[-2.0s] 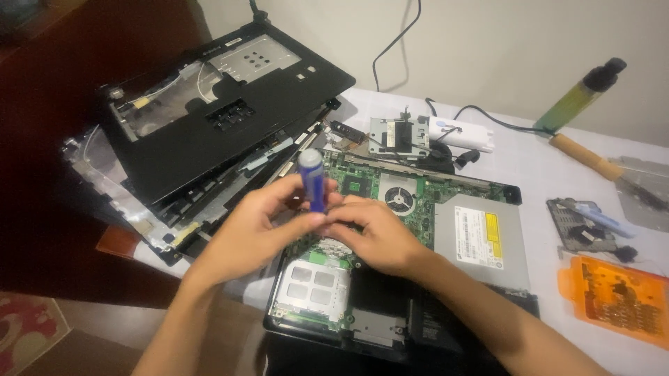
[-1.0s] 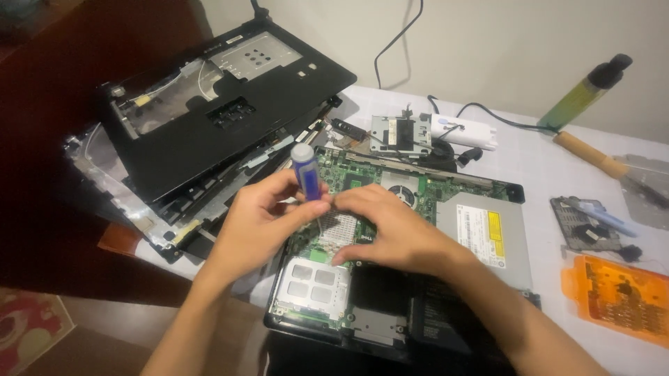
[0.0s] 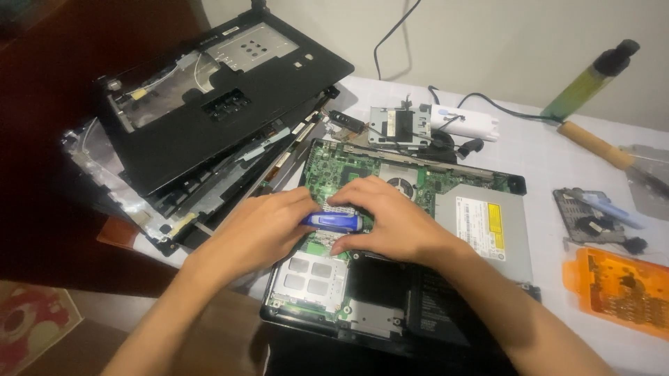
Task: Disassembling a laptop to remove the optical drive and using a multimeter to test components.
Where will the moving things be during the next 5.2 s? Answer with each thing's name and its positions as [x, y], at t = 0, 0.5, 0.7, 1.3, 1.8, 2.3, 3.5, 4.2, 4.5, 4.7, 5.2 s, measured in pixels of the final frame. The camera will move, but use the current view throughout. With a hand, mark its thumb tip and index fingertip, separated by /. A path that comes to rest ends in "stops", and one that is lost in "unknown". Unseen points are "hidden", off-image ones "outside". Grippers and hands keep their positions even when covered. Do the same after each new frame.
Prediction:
blue-handled screwdriver: [322, 221] [323, 223] [322, 224] [326, 234] [329, 232] [330, 229] [311, 229] [308, 241] [310, 250] stops
left hand: [307, 224]/[316, 216] [305, 230]/[317, 219] [305, 228]/[319, 216] [294, 220]/[318, 210] [300, 218]/[320, 212] [301, 218]/[317, 214] [307, 224]/[322, 223] [296, 224]/[315, 226] [303, 226]/[314, 231] [305, 223]/[311, 228] [310, 227]/[309, 224]

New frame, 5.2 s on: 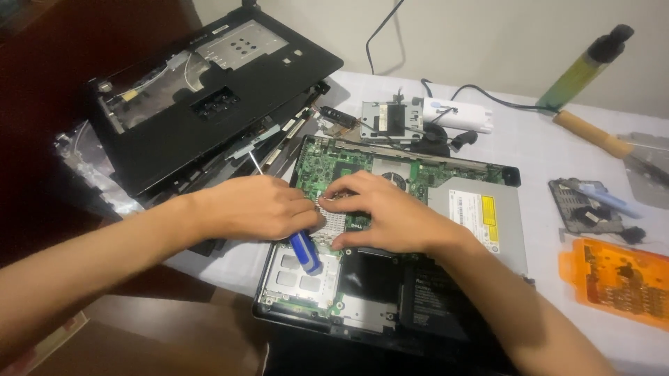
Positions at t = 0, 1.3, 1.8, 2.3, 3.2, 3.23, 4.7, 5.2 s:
blue-handled screwdriver: [301, 244] [363, 246] [282, 214] [268, 208] [264, 207] [264, 208] [316, 228] [329, 185]
silver finned heatsink: [331, 222] [331, 222] [331, 222] [331, 222] [329, 215] [329, 215] [374, 192] [377, 203]
left hand: [304, 224]/[303, 221] [378, 223]/[389, 208] [296, 201]/[298, 179] [289, 194]/[281, 181] [277, 190]/[283, 185] [278, 191]/[283, 186] [294, 225]/[319, 219] [312, 180]/[333, 161]
right hand: [329, 251]/[322, 212] [406, 214]/[395, 214] [618, 257]/[600, 260] [608, 269]/[605, 269] [333, 244]/[326, 200] [332, 244]/[326, 199] [364, 192]/[370, 182] [374, 195]/[384, 190]

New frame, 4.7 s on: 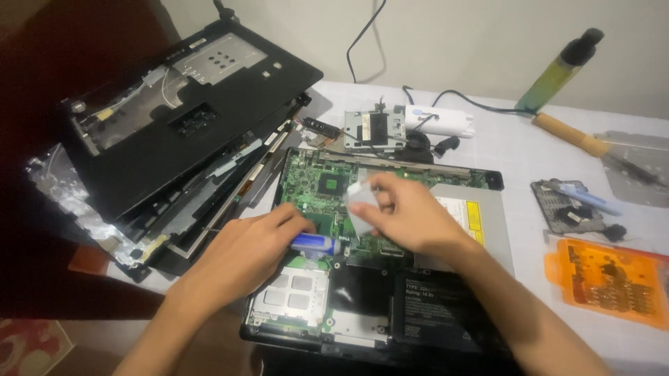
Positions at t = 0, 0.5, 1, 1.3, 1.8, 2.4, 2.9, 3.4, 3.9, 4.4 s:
blue-handled screwdriver: [305, 243] [317, 199] [315, 229] [315, 233] [313, 234] [349, 258] [276, 264] [311, 253] [330, 240] [327, 235]
silver finned heatsink: [362, 205] [366, 215] hidden hidden hidden [384, 219] [384, 219] [384, 219] [375, 213] [446, 184]
left hand: [283, 242]/[308, 233] [299, 194]/[320, 175] [300, 211]/[322, 197] [296, 217]/[320, 199] [298, 212]/[322, 193] [336, 238]/[383, 207] [299, 226]/[310, 193] [322, 223]/[336, 210] [315, 246]/[336, 224] [313, 246]/[333, 228]
right hand: [352, 205]/[358, 194] [363, 206]/[372, 201] [333, 207]/[338, 204] [333, 201]/[338, 205] [330, 189]/[335, 192] [493, 219]/[458, 217] [650, 226]/[605, 229] [569, 230]/[560, 197] [366, 237]/[378, 193] [452, 201]/[450, 183]

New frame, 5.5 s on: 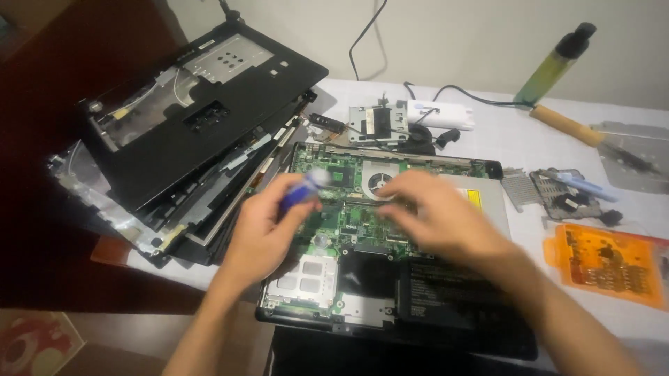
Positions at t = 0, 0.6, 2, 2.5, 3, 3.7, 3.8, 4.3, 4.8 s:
blue-handled screwdriver: [297, 194] [247, 183] [227, 208] [243, 206] [255, 183] [302, 212] [299, 212] [327, 228] [336, 244]
left hand: [310, 209]/[317, 193] [267, 183]/[270, 180] [248, 200]/[244, 200] [267, 197]/[265, 205] [286, 182]/[279, 180] [318, 223]/[301, 204] [315, 224]/[297, 204] [330, 220]/[331, 221] [356, 242]/[359, 225]
right hand: [387, 209]/[378, 201] [329, 245]/[328, 234] [326, 247]/[320, 234] [326, 248]/[319, 242] [337, 231]/[326, 223] [518, 234]/[520, 216] [587, 233]/[597, 215] [586, 253]/[582, 254] [509, 253]/[507, 214]

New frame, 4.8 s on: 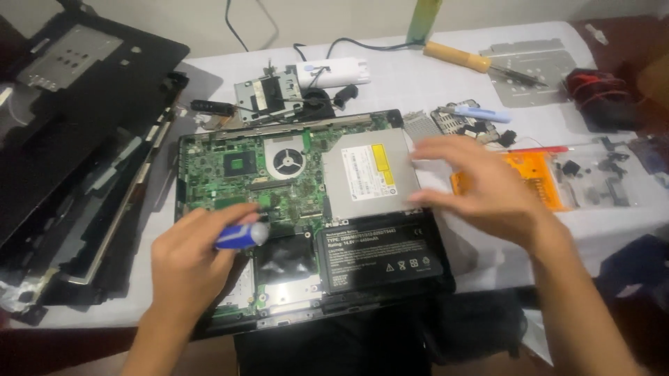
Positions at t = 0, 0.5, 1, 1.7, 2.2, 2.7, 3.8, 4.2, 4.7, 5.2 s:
blue-handled screwdriver: [235, 238] [233, 241] [248, 242] [311, 210] [313, 218] [312, 218] [305, 204] [298, 193] [272, 166] [255, 148]
silver optical drive with yellow label: [370, 173] [367, 175] [367, 174] [368, 173] [369, 173] [375, 171] [349, 149] [343, 145] [353, 136] [338, 154]
left hand: [259, 229]/[256, 211] [261, 229]/[258, 213] [262, 234]/[269, 213] [305, 205]/[321, 182] [320, 211]/[328, 199] [318, 210]/[332, 197] [308, 199]/[329, 163] [297, 190]/[320, 145] [286, 171]/[290, 124] [290, 145]/[294, 165]
right hand: [409, 198]/[406, 159] [364, 220]/[348, 140] [391, 166]/[386, 115] [404, 154]/[404, 146] [405, 153]/[410, 143] [402, 155]/[415, 140] [333, 198]/[346, 109] [332, 198]/[330, 155] [379, 111]/[370, 98] [367, 118]/[351, 117]

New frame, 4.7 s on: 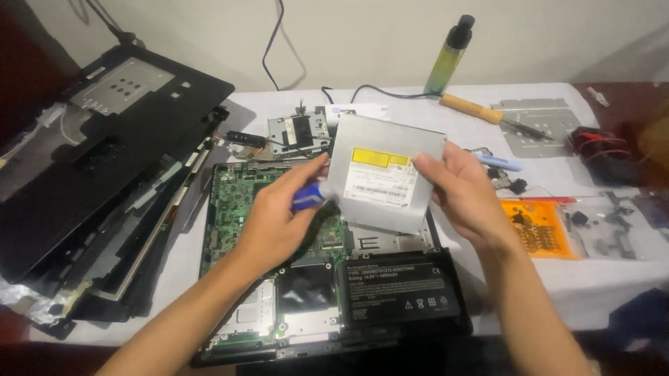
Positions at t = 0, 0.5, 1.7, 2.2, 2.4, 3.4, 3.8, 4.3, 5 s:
blue-handled screwdriver: [306, 197] [297, 181] [145, 192] [197, 147] [285, 128] [200, 179] [200, 184] [202, 176] [231, 160]
silver optical drive with yellow label: [385, 175] [372, 192] [217, 135] [273, 127] [353, 140] [393, 118] stops
left hand: [319, 203]/[326, 160] [331, 181]/[330, 199] [173, 163]/[165, 192] [230, 127]/[228, 143] [323, 122]/[311, 138] [213, 156]/[246, 162] [209, 161]/[246, 167] [242, 169]/[247, 158] [261, 153]/[263, 142]
right hand: [411, 156]/[401, 143] [400, 161]/[383, 158] [388, 189]/[367, 180] [386, 180]/[370, 179] [414, 131]/[383, 146] [414, 113]/[417, 123] [422, 123]/[433, 122] [412, 141]/[412, 128] [394, 168]/[390, 166]

